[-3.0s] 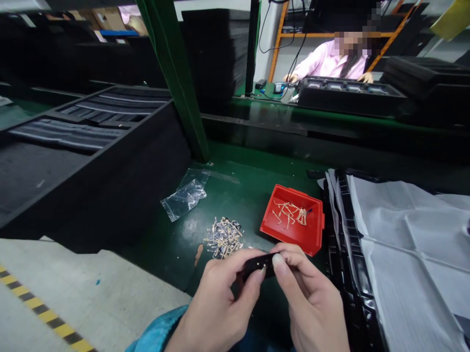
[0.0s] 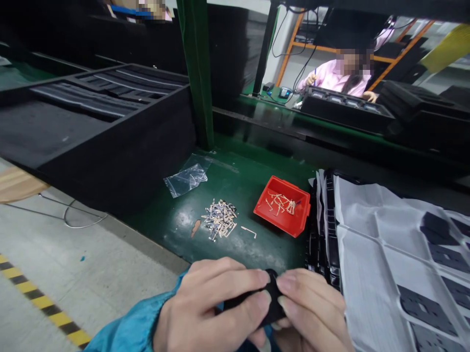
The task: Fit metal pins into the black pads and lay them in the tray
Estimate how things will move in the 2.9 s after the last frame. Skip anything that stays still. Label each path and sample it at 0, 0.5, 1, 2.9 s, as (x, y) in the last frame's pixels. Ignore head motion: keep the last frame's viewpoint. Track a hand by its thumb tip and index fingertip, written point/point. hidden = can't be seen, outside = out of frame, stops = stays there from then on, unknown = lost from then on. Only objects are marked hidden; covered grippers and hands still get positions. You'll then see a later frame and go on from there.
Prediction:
black pad: (257, 298) (262, 310) hidden (292, 156)
left hand: (261, 299)/(268, 302) (277, 345)/(269, 313) (274, 326)/(282, 324) (265, 249)/(252, 254)
right hand: (280, 298)/(280, 306) (283, 310)/(276, 320) unknown

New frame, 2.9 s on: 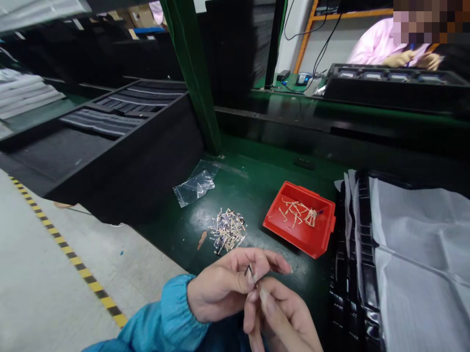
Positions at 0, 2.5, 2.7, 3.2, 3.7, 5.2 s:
black pad: hidden outside (256, 217) (213, 246) (208, 248) (254, 263)
small metal pin strip: (252, 275) hidden (277, 279) (268, 269) (278, 270) (265, 267)
left hand: (265, 288)/(254, 286) outside (255, 213)/(247, 211) (210, 246)/(211, 244) (211, 250)/(212, 250) (257, 265)/(263, 265)
right hand: (263, 291)/(244, 306) (290, 286)/(284, 277) (287, 286)/(281, 290) (274, 272)/(274, 277) (288, 266)/(294, 272) (274, 266)/(272, 270)

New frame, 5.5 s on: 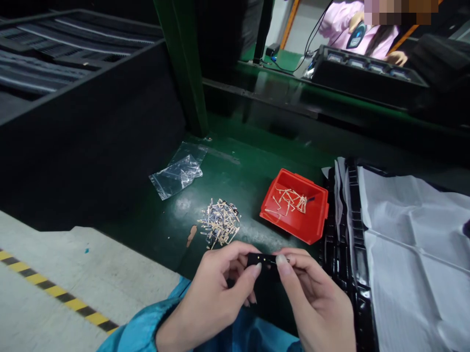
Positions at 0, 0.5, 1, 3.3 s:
black pad: (264, 264) (254, 277) (252, 275) (281, 149)
left hand: (263, 264)/(265, 261) (262, 254)/(263, 268) (267, 281)/(279, 286) (226, 198)/(224, 205)
right hand: (280, 262)/(276, 264) (279, 273)/(278, 269) (287, 288)/(307, 274) (251, 261)/(246, 259)

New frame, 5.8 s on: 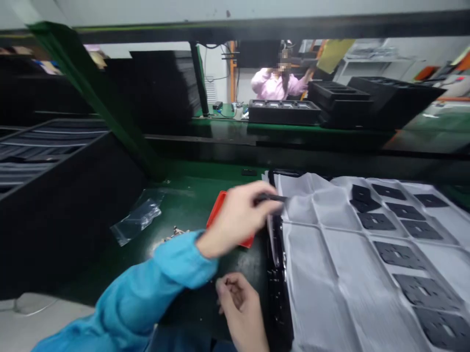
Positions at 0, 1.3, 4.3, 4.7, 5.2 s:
black pad: (270, 198) (158, 256) outside outside (204, 180)
left hand: (282, 217)/(284, 215) (189, 264)/(202, 260) outside/(182, 345) outside (217, 172)/(216, 169)
right hand: (219, 280)/(216, 289) (200, 267)/(201, 272) unknown

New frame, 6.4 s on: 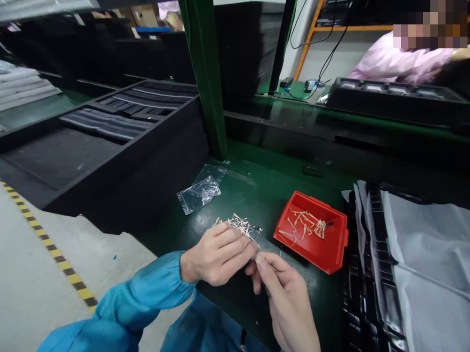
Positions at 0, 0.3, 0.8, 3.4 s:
small metal pin strip: (255, 254) (252, 255) (243, 262) (289, 291)
left hand: (253, 256)/(259, 249) (253, 261)/(254, 249) (226, 273)/(252, 260) (294, 217)/(301, 218)
right hand: (257, 256)/(249, 265) (249, 257)/(244, 271) (242, 266)/(235, 276) (298, 290)/(290, 298)

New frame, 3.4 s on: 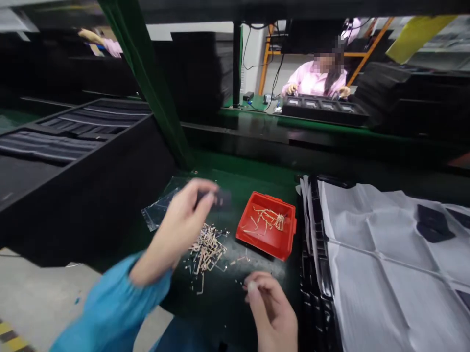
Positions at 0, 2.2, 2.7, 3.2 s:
black pad: (213, 199) hidden (233, 323) (230, 340)

